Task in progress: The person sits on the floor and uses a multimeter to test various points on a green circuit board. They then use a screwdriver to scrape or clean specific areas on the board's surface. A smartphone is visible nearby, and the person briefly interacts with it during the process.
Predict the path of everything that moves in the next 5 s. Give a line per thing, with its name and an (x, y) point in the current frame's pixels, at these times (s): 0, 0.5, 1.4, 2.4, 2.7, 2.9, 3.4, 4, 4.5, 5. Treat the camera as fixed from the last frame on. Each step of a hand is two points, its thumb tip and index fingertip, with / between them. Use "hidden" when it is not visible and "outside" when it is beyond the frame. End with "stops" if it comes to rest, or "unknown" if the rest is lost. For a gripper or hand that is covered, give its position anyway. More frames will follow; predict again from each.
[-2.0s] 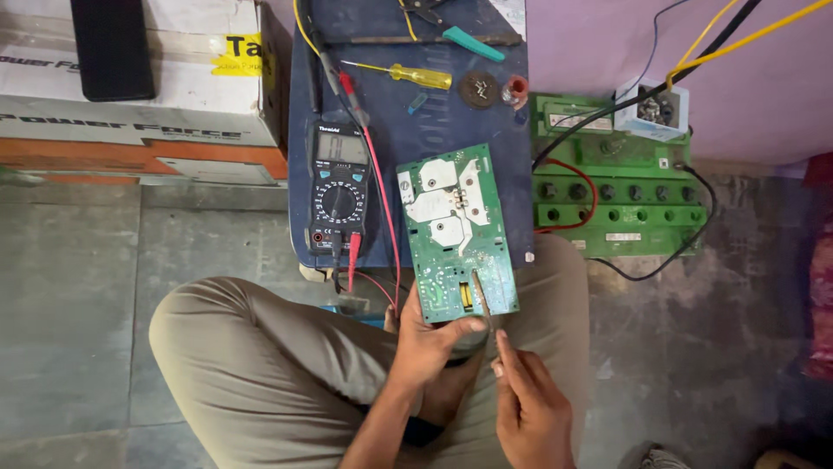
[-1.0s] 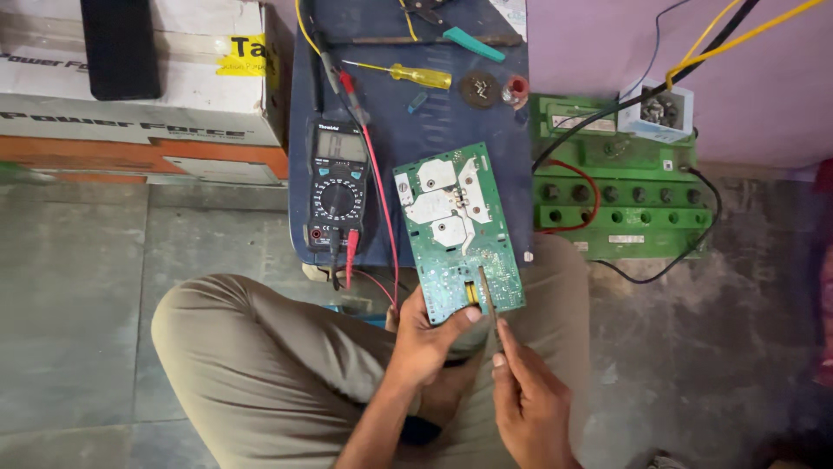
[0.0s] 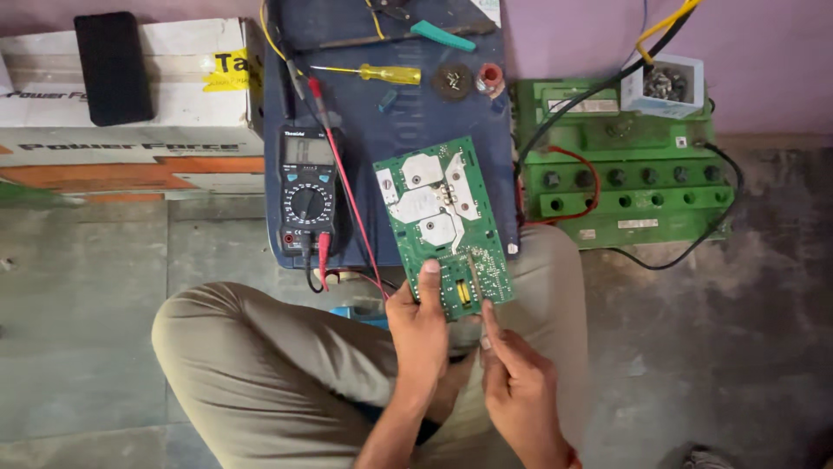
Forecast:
thin metal scraping tool: (483, 301) (484, 297) (480, 289) (535, 265) (519, 251) (519, 250) (521, 255) (526, 252) (496, 167) (447, 139)
right hand: (491, 347)/(488, 303) (498, 349)/(488, 298) (492, 336)/(484, 289) (499, 297)/(526, 274) (480, 288)/(510, 258) (480, 288)/(508, 260) (486, 297)/(522, 263) (482, 288)/(515, 258) (514, 193)/(507, 163) (473, 168)/(467, 139)

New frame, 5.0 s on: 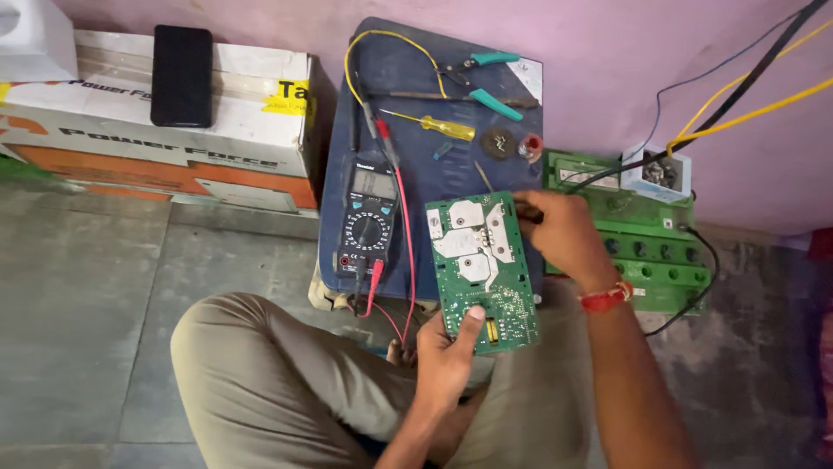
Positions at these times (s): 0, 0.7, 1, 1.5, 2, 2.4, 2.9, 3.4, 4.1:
green circuit board: (482, 274) (463, 278) (466, 282) (475, 299) stops
teal-handled wire stripper: (472, 77) (470, 72) (506, 66) (584, 143) (553, 347) (523, 365) (579, 410) (545, 357) (588, 448)
left hand: (477, 309)/(488, 309) (459, 310)/(467, 309) (451, 314)/(461, 310) (443, 383)/(425, 363) outside/(474, 406) (497, 425)/(485, 393) (526, 442)/(534, 406) (495, 378)/(513, 357) (548, 455)/(547, 433)
right hand: (512, 221)/(510, 195) (503, 98)/(499, 76) (555, 73)/(537, 48) (671, 160)/(668, 140) (617, 356)/(610, 338) (579, 376)/(572, 357) outside outside/(593, 449) outside

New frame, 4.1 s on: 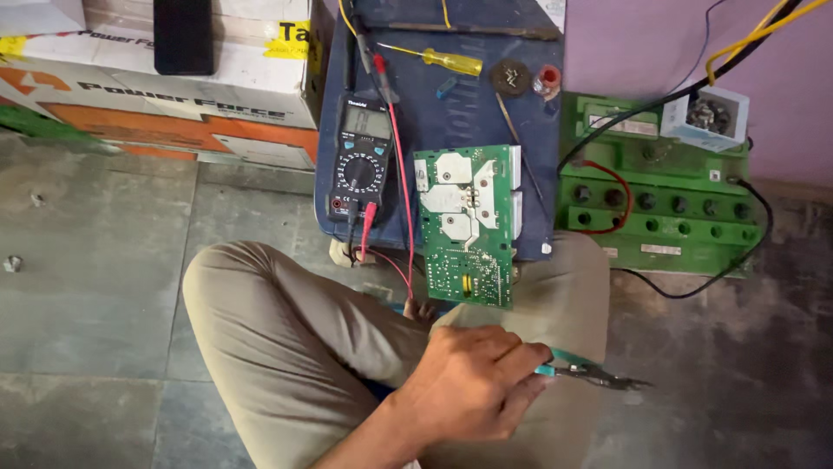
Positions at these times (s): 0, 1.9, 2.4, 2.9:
teal-handled wire stripper: (579, 370) (549, 365) (548, 352) (511, 373)
left hand: (541, 381)/(541, 359) (519, 384)/(530, 339) (523, 378)/(523, 350) (487, 402)/(503, 375)

